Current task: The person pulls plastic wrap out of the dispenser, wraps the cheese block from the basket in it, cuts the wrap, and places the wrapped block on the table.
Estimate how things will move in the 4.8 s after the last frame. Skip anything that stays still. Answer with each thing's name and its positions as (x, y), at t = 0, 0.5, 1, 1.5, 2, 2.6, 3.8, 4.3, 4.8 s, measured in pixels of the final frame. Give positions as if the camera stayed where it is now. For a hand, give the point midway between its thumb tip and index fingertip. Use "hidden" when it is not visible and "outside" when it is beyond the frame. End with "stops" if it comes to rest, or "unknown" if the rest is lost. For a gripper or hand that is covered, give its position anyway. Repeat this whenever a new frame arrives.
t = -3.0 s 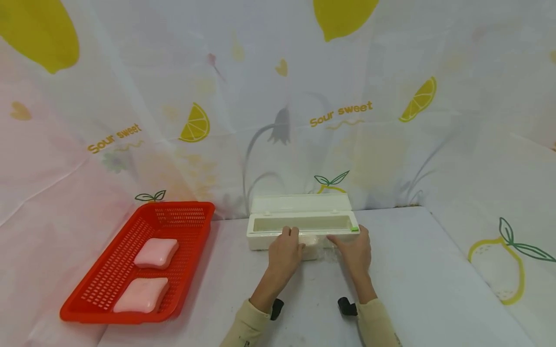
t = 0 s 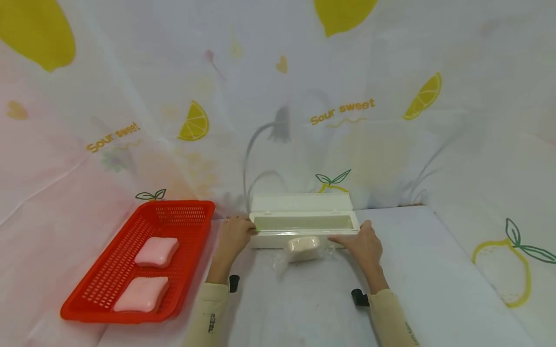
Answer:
left hand: (253, 232) (245, 232) (249, 239) (258, 241) (270, 249) (284, 256) (279, 250) (281, 249) (283, 247)
right hand: (341, 237) (342, 237) (341, 235) (336, 228) (330, 235) (329, 238) (327, 241) (320, 250) (317, 254)

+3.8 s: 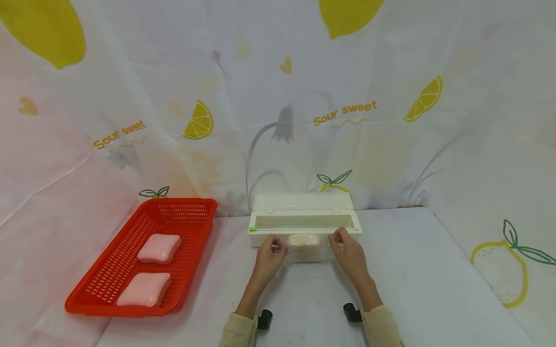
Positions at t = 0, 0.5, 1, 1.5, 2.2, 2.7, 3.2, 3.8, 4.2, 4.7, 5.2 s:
white cheese block in plastic wrap: (305, 248) (306, 250) (306, 250) (307, 250) (309, 255) (311, 280) (309, 297) stops
left hand: (280, 248) (282, 247) (285, 246) (286, 251) (290, 243) (301, 258) (308, 272) (297, 292) (296, 329) (300, 325) (302, 327)
right hand: (328, 240) (321, 248) (318, 253) (319, 253) (322, 265) (322, 306) (312, 326) (308, 315) (308, 329) stops

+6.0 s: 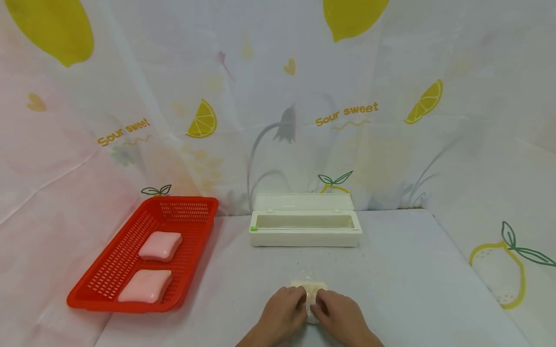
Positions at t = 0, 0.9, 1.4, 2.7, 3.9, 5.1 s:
white cheese block in plastic wrap: (310, 298) (315, 300) (311, 294) (319, 293) (316, 288) (313, 292)
left hand: (298, 307) (302, 304) (318, 318) (304, 308) (308, 314) (307, 308)
right hand: (311, 310) (316, 302) (335, 283) (339, 289) (315, 316) (309, 299)

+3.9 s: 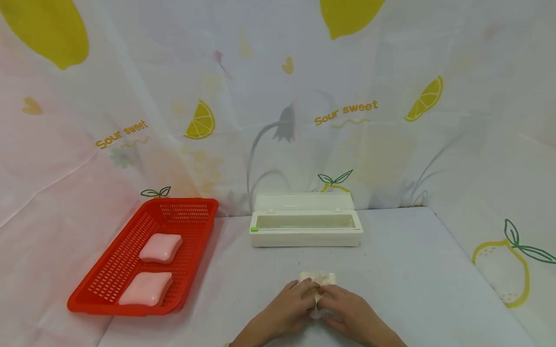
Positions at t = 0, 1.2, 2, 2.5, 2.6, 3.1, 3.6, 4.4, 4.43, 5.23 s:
white cheese block in plastic wrap: (317, 288) (313, 293) (313, 298) (311, 295) (310, 295) (310, 295) (310, 295) (321, 291) (324, 289) (389, 250)
left hand: (309, 315) (308, 309) (302, 301) (295, 282) (292, 280) (299, 292) (299, 293) (300, 291) (300, 290) (292, 291)
right hand: (316, 317) (310, 300) (317, 298) (314, 282) (313, 279) (311, 291) (310, 290) (324, 291) (328, 289) (395, 254)

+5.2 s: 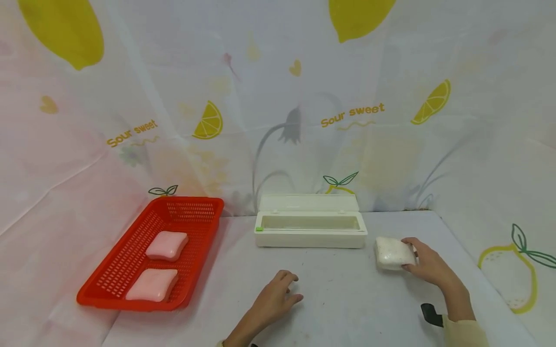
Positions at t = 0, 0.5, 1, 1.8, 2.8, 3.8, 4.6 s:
clear plastic wrap sheet: hidden hidden hidden hidden (311, 221) (314, 209) (315, 193)
left hand: (296, 291) (294, 292) (276, 254) (275, 228) (274, 223) (272, 198) (267, 167)
right hand: (399, 256) (404, 254) (385, 243) unknown

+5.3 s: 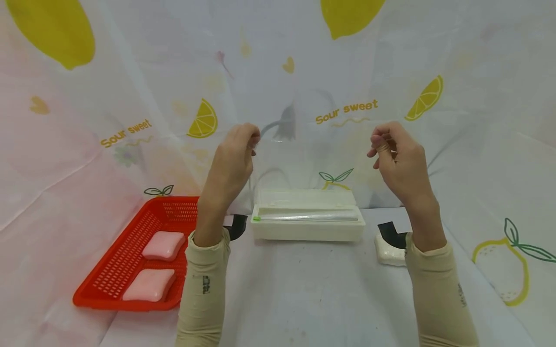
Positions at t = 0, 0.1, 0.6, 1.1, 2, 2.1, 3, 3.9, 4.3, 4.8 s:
clear plastic wrap sheet: (310, 179) (311, 177) (315, 181) (311, 207) (309, 271) (310, 277) (309, 283) (309, 286) stops
left hand: (250, 138) (250, 135) (247, 142) (247, 202) (260, 300) (261, 310) (264, 332) (262, 333) (240, 278) (191, 251)
right hand: (368, 139) (372, 135) (382, 149) (373, 204) (365, 298) (363, 305) (348, 334) (342, 340) stops

